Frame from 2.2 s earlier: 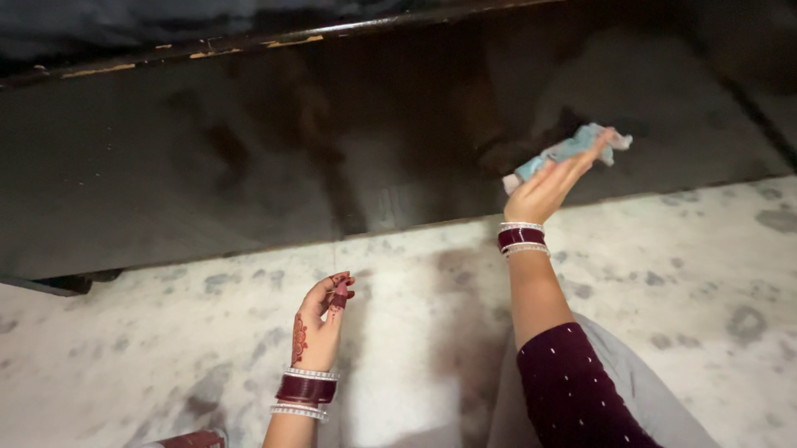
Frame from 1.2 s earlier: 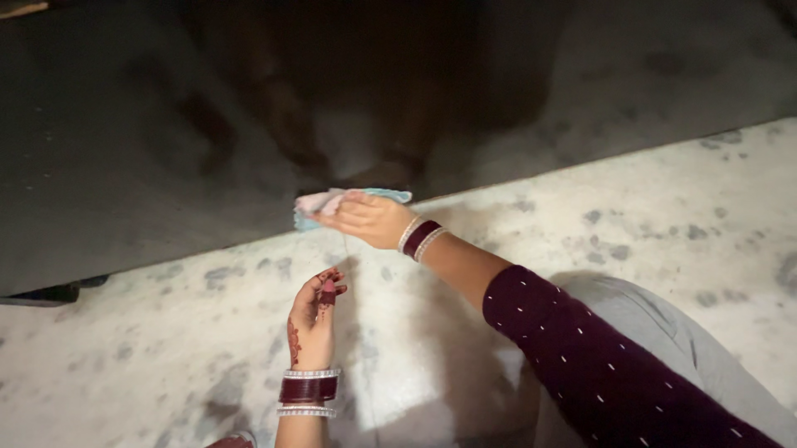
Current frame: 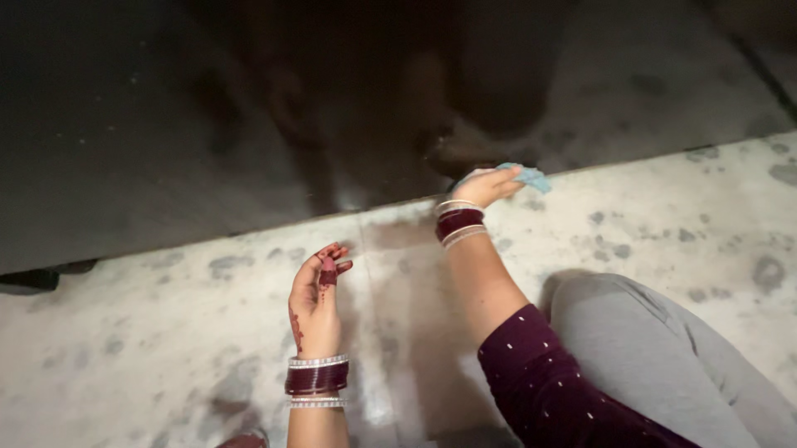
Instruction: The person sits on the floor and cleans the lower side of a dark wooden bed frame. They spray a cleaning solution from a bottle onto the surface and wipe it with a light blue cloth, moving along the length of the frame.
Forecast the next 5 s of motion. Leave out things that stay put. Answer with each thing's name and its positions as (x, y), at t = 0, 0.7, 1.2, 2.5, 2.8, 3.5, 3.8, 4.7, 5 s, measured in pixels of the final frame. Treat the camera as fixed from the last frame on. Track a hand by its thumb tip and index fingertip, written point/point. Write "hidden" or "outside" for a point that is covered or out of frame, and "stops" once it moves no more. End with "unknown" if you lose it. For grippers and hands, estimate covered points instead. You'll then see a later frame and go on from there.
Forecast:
light blue and pink cloth: (518, 177) (382, 202) (345, 260) outside (410, 95) outside (184, 3) outside outside
left hand: (330, 261)/(336, 247) (286, 260)/(292, 250) (293, 254)/(287, 243) (314, 253)/(322, 238) (307, 257)/(316, 243) (290, 256)/(291, 239) (268, 257)/(274, 241) (138, 302)/(136, 282) (124, 314)/(121, 292)
right hand: (523, 169)/(526, 171) (381, 191)/(407, 192) (367, 251)/(340, 247) (491, 50)/(556, 6) (399, 151)/(402, 102) (356, 40)/outside (192, 66)/outside outside (24, 190)/outside

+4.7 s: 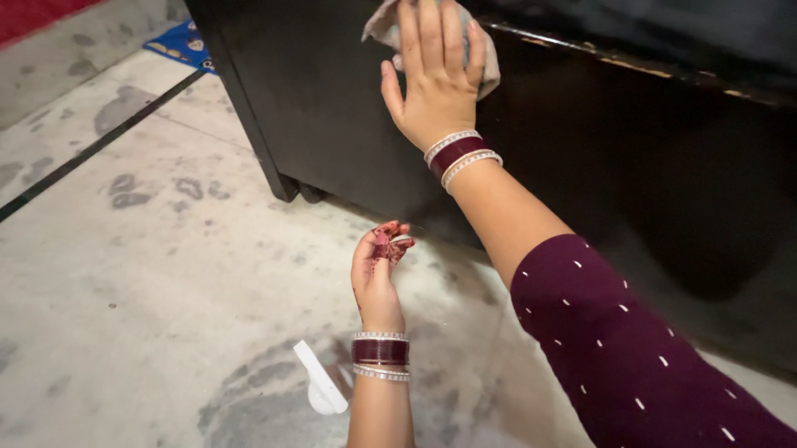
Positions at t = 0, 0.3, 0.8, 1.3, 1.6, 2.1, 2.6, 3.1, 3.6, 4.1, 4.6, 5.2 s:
light blue and pink cloth: (430, 35) (361, 89) (376, 189) (436, 271) (598, 154) (525, 81) (396, 145) (401, 213) (477, 297) (498, 313) (493, 311) (590, 136)
left hand: (385, 243)/(392, 228) (371, 245)/(377, 229) (371, 245)/(377, 225) (373, 238)/(381, 225) (386, 239)/(395, 228) (393, 248)/(400, 234) (375, 251)/(385, 238) (376, 247)/(388, 236) (411, 244)/(413, 233) (486, 297)/(486, 276) (496, 303)/(496, 293) (456, 266)/(461, 257)
right hand: (390, 66)/(408, 7) (366, 134)/(356, 95) (390, 225)/(366, 191) (465, 284)/(441, 264) (595, 201)/(616, 157) (493, 143)/(503, 81) (397, 196)/(382, 156) (425, 245)/(397, 222) (470, 288)/(471, 275) (542, 288)/(526, 288) (499, 344)/(514, 291) (614, 122)/(644, 56)

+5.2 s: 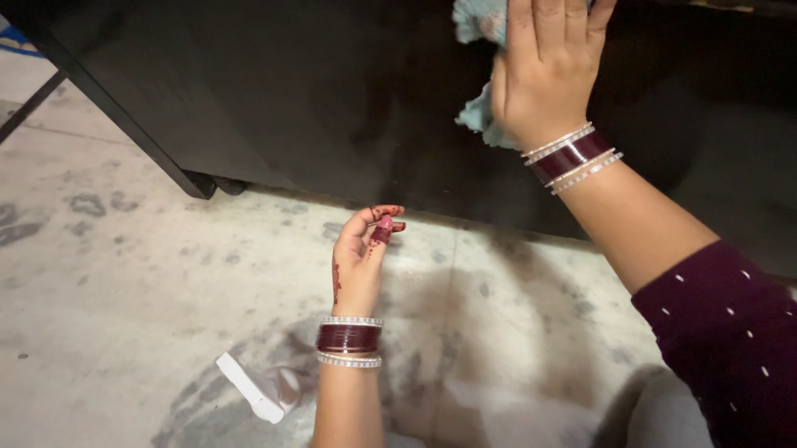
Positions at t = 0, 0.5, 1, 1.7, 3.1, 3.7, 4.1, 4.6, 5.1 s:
light blue and pink cloth: (488, 62) (412, 61) (379, 142) (374, 196) (496, 336) outside outside outside outside
left hand: (388, 221)/(393, 212) (379, 218)/(388, 212) (364, 223)/(373, 216) (356, 227)/(366, 217) (471, 321)/(456, 292) (643, 447)/(620, 423) outside outside outside
right hand: (507, 44)/outside (425, 106)/(425, 36) (397, 185)/(372, 142) (402, 220)/(372, 205) (532, 319)/(511, 299) (698, 410)/(679, 361) outside outside outside

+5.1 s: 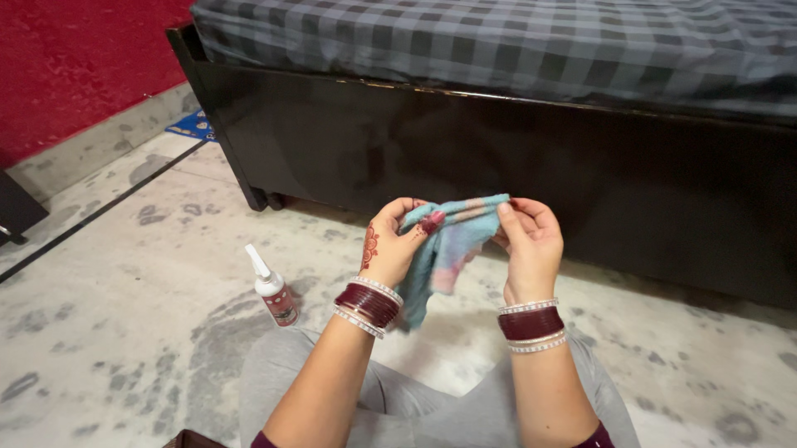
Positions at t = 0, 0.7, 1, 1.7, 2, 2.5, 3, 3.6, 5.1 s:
light blue and pink cloth: (448, 243) (453, 249) (442, 234) (515, 115) (516, 95) (463, 129) (500, 121) (507, 150) (290, 67)
left hand: (442, 216)/(434, 210) (422, 222)/(419, 202) (430, 228)/(431, 208) (371, 196)/(376, 190) (366, 204)/(372, 201) (369, 211)/(375, 209) (367, 211)/(374, 210) (354, 195)/(361, 193) (258, 254)/(259, 243)
right hand: (506, 206)/(511, 200) (465, 237)/(474, 227) (451, 239)/(458, 209) (515, 136)/(519, 106) (492, 126)/(498, 97) (461, 154)/(445, 135) (496, 148)/(487, 123) (508, 174)/(495, 151) (269, 83)/(240, 62)

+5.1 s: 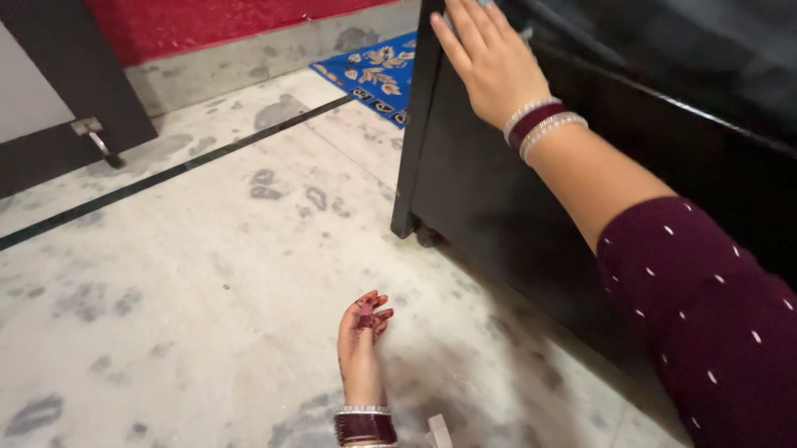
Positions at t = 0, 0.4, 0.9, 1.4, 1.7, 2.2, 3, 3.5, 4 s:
light blue and pink cloth: (523, 40) (433, 73) (421, 174) (449, 224) (492, 262) (514, 317) (578, 68) (496, 120) (480, 222)
left hand: (368, 316)/(372, 295) (359, 302)/(366, 286) (368, 309)/(374, 289) (360, 303)/(368, 288) (341, 294)/(345, 276) (465, 291)/(447, 254) (389, 294)/(384, 277) (378, 296)/(375, 284) (376, 295)/(374, 282)
right hand: (472, 59)/(442, 12) (429, 121)/(406, 81) (422, 209)/(403, 182) (463, 251)/(439, 231) (493, 289)/(472, 265) (551, 294)/(511, 289) (543, 90)/(526, 52) (471, 181)/(464, 129) (477, 268)/(462, 232)

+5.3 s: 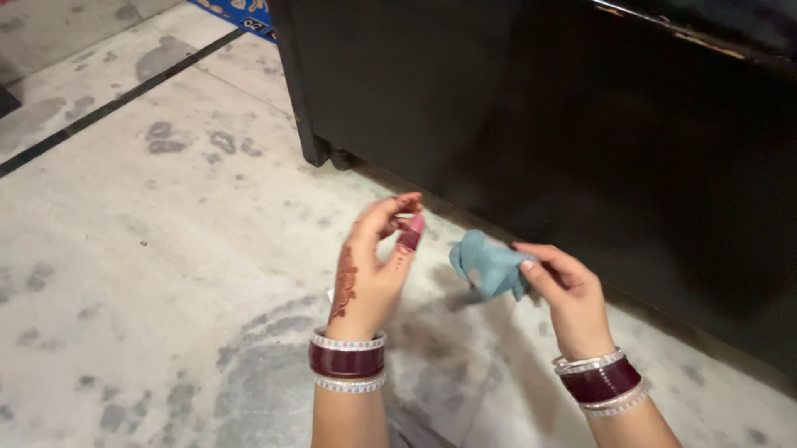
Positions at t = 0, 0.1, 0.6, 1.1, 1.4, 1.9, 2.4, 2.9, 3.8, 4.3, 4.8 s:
light blue and pink cloth: (491, 265) (497, 268) (537, 278) (501, 316) (469, 280) (446, 270) (587, 89) (549, 36) (398, 89) (347, 107) (418, 178)
left hand: (418, 228)/(413, 198) (453, 246)/(444, 209) (551, 335)/(518, 265) (502, 272)/(497, 266) (466, 249)/(473, 253) (401, 223)/(410, 213) (386, 219)/(395, 208) (325, 241)/(335, 224) (286, 258)/(294, 249) stops
right hand: (525, 264)/(515, 250) (532, 259)/(520, 250) (571, 249)/(569, 229) (540, 286)/(524, 265) (534, 275)/(530, 258) (490, 281)/(479, 285) (583, 93)/(603, 59) (495, 58)/outside unknown

